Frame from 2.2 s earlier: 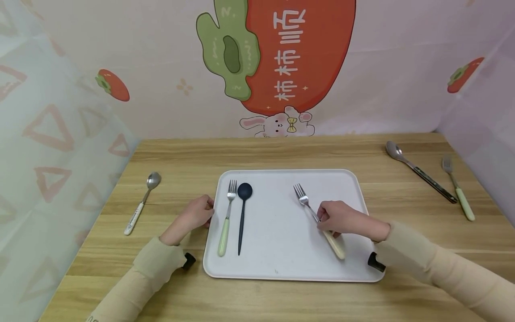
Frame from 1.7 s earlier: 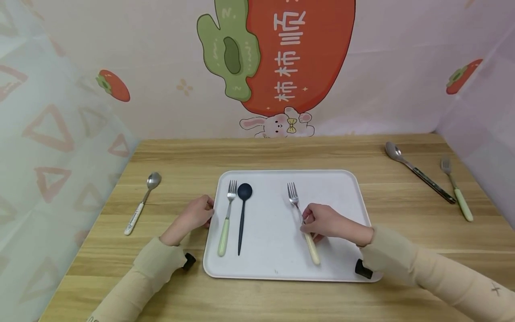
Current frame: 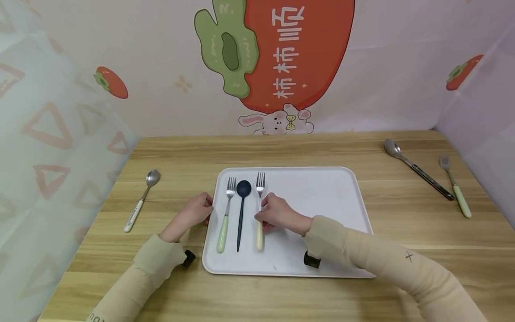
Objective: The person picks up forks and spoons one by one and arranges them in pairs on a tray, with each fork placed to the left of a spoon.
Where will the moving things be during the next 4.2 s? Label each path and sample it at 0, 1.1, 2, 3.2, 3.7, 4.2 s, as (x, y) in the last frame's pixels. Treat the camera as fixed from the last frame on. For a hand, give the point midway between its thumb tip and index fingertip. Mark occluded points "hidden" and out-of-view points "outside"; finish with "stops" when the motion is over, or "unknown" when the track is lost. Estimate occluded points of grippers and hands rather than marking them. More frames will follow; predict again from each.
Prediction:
right hand: (255, 213) (254, 216) (274, 209) (328, 197) (356, 180) unknown

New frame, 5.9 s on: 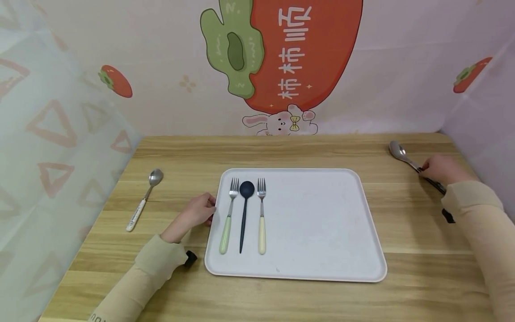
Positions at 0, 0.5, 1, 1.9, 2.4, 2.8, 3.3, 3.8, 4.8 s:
large steel spoon with patterned handle: hidden hidden (411, 175) (373, 180) (364, 190) (353, 196) (339, 201) (322, 206) (291, 211)

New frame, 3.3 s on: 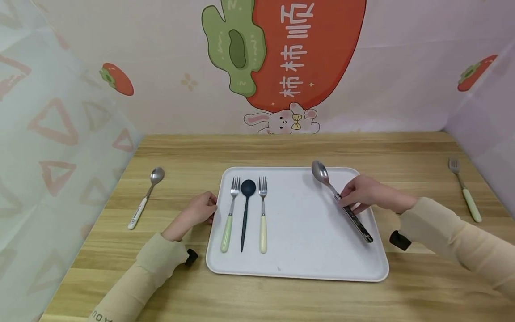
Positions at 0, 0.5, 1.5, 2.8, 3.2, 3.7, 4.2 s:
large steel spoon with patterned handle: (341, 200) (324, 205) (293, 211) (281, 210) stops
right hand: (337, 205) (320, 210) (289, 215) (276, 216) (276, 217) (276, 217) (291, 209)

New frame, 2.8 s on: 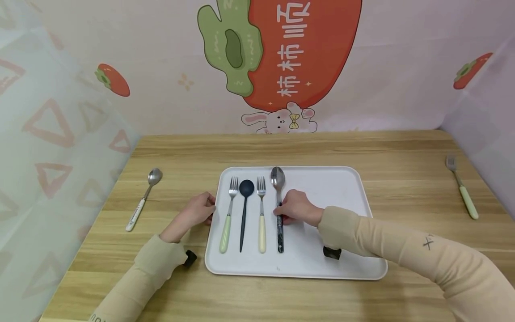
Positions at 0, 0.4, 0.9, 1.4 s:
right hand: (275, 216) (275, 216) (275, 217) (290, 208)

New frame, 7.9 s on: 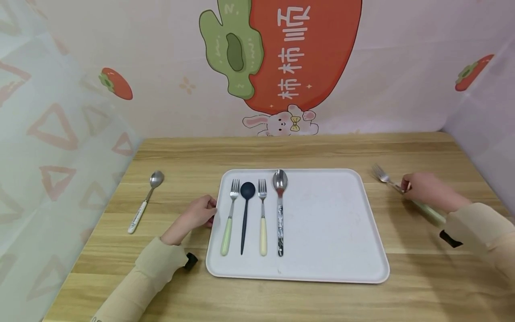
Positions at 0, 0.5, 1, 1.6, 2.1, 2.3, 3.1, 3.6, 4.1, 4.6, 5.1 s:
green-handled fork: (409, 195) (391, 197) (377, 201) (365, 206) (349, 215) (343, 219) (316, 218) (305, 216) (300, 217) stops
right hand: (402, 195) (387, 197) (372, 202) (359, 207) (345, 214) (339, 218) (311, 218) (300, 215) (295, 216) (296, 216) (300, 215)

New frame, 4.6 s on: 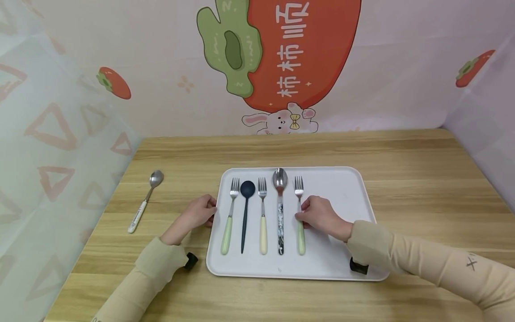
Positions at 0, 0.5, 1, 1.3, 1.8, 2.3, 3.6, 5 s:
small white-handled spoon: (146, 200) (146, 200) (146, 200) (146, 200) (146, 200) (146, 200) (144, 201) (165, 197)
left hand: (213, 208) (212, 209) (212, 209) (211, 209) (198, 199) (174, 190) (143, 197) (162, 200)
right hand: (296, 215) (301, 214) (326, 208) (340, 204) (357, 202) (364, 201) (370, 202) (370, 202)

